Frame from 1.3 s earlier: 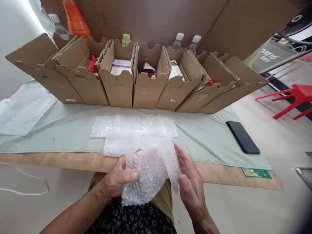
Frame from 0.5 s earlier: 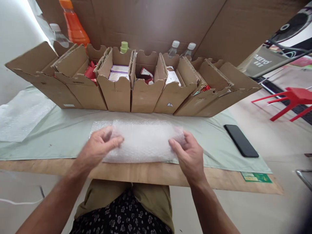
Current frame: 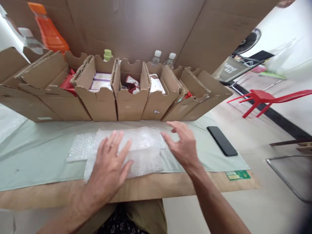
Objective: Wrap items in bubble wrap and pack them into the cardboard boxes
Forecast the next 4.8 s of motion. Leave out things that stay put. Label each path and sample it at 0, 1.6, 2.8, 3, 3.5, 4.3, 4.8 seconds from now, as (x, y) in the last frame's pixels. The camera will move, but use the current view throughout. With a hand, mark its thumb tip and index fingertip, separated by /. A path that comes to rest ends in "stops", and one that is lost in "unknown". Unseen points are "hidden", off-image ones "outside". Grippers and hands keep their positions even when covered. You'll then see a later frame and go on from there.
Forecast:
short bubble wrap sheet: (131, 153) (121, 155) (121, 155) (121, 155) (121, 155) (121, 155) hidden
long bubble wrap strip: hidden hidden (139, 197) (134, 211) (134, 218) (132, 182) (124, 153)
left hand: (127, 157)/(131, 141) (143, 166)/(145, 149) (138, 203)/(137, 200) (129, 219)/(140, 183) outside/(135, 208) (98, 185)/(98, 186) (84, 151)/(78, 156)

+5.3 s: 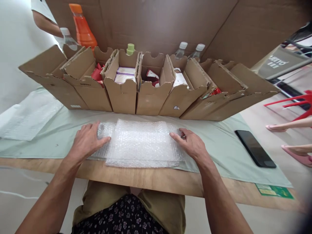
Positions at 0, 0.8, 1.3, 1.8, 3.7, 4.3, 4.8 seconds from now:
long bubble wrap strip: (141, 142) (136, 147) (140, 151) (160, 152) outside (6, 109) hidden
stack of bubble wrap sheets: (140, 146) (140, 149) (144, 154) (159, 157) (11, 118) (23, 116) (56, 110)
left hand: (107, 135)/(98, 123) (107, 136)/(106, 133) (104, 143)/(102, 126) (138, 146)/(135, 115) (12, 100)/outside (42, 118)/(38, 112) (147, 143)/(150, 137)
right hand: (170, 132)/(177, 134) (168, 140)/(171, 139) (172, 147)/(173, 134) (185, 153)/(187, 140) (133, 141)/(134, 139) (133, 143)/(130, 141) (145, 172)/(140, 167)

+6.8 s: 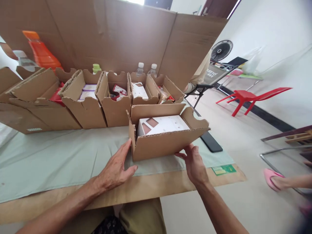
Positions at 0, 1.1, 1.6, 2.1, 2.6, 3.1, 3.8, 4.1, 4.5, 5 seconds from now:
long bubble wrap strip: hidden outside outside outside (76, 172) (89, 167) (80, 189) (87, 183) (74, 181) (77, 168)
cardboard box holding a white carton: (167, 133) (149, 120) stops
left hand: (132, 164)/(133, 139) (112, 151)/(115, 137) outside outside (88, 172)/(94, 163) (91, 165)/(92, 156) (67, 145)/(73, 137) (94, 147)/(96, 133) (79, 171)/(97, 157) (84, 170)/(87, 154)
right hand: (193, 144)/(179, 140) (164, 149)/(171, 140) unknown

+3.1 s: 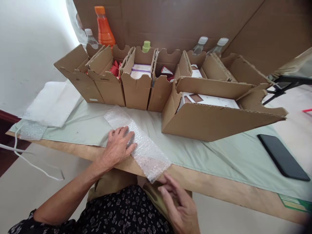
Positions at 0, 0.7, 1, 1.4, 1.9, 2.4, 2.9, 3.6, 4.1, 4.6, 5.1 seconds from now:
long bubble wrap strip: (137, 143) (135, 158) (142, 155) (142, 149) (138, 140) (139, 143) (136, 141) (136, 141) (143, 155) (253, 79) (197, 93)
left hand: (132, 141)/(133, 134) (116, 119)/(120, 114) (138, 127)/(141, 115) (130, 143)/(141, 136) (128, 144)/(131, 131) (129, 162)/(135, 153) (132, 154)/(134, 145) (125, 149)/(123, 138) (139, 152)/(140, 140) (149, 140)/(149, 133) (149, 144)/(152, 139)
right hand: (164, 186)/(161, 173) (155, 188)/(156, 174) (149, 198)/(143, 187) (163, 170)/(152, 158) (152, 160)/(154, 145) (146, 158)/(141, 154) (144, 160)/(139, 154) (145, 149)/(141, 143) (152, 164)/(153, 149) (277, 79)/(270, 69) (212, 55)/(222, 85)

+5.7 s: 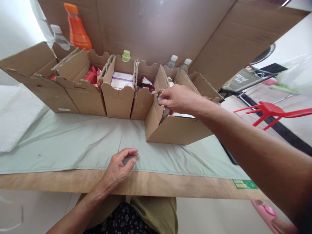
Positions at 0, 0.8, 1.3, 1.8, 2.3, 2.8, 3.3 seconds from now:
long bubble wrap strip: (163, 107) (163, 109) (168, 137) (142, 126) (210, 155) (224, 163) (246, 149)
cardboard box holding a white carton: (180, 125) (180, 125) (209, 146) (183, 135) (235, 152) (240, 155) (244, 139)
left hand: (135, 158)/(138, 152) (152, 145)/(145, 122) (169, 167)/(162, 140) (152, 160)/(141, 136) (205, 202)/(206, 163) (191, 177)/(192, 151) (207, 187)/(210, 160)
right hand: (164, 105)/(162, 108) (236, 142)/(240, 132) (214, 166)/(216, 159) (198, 154)/(198, 147) (282, 160)/(246, 137) (228, 187)/(230, 168) (228, 159)/(234, 155)

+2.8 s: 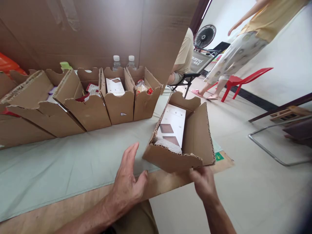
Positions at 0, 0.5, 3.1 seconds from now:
long bubble wrap strip: (168, 146) (185, 125) hidden
cardboard box holding a white carton: (180, 133) (183, 116) (162, 90)
left hand: (143, 172)/(140, 144) (163, 175)/(164, 146) (68, 164)/(61, 146)
right hand: (179, 168)/(184, 147) (180, 139)/(186, 133) (127, 158)/(136, 143)

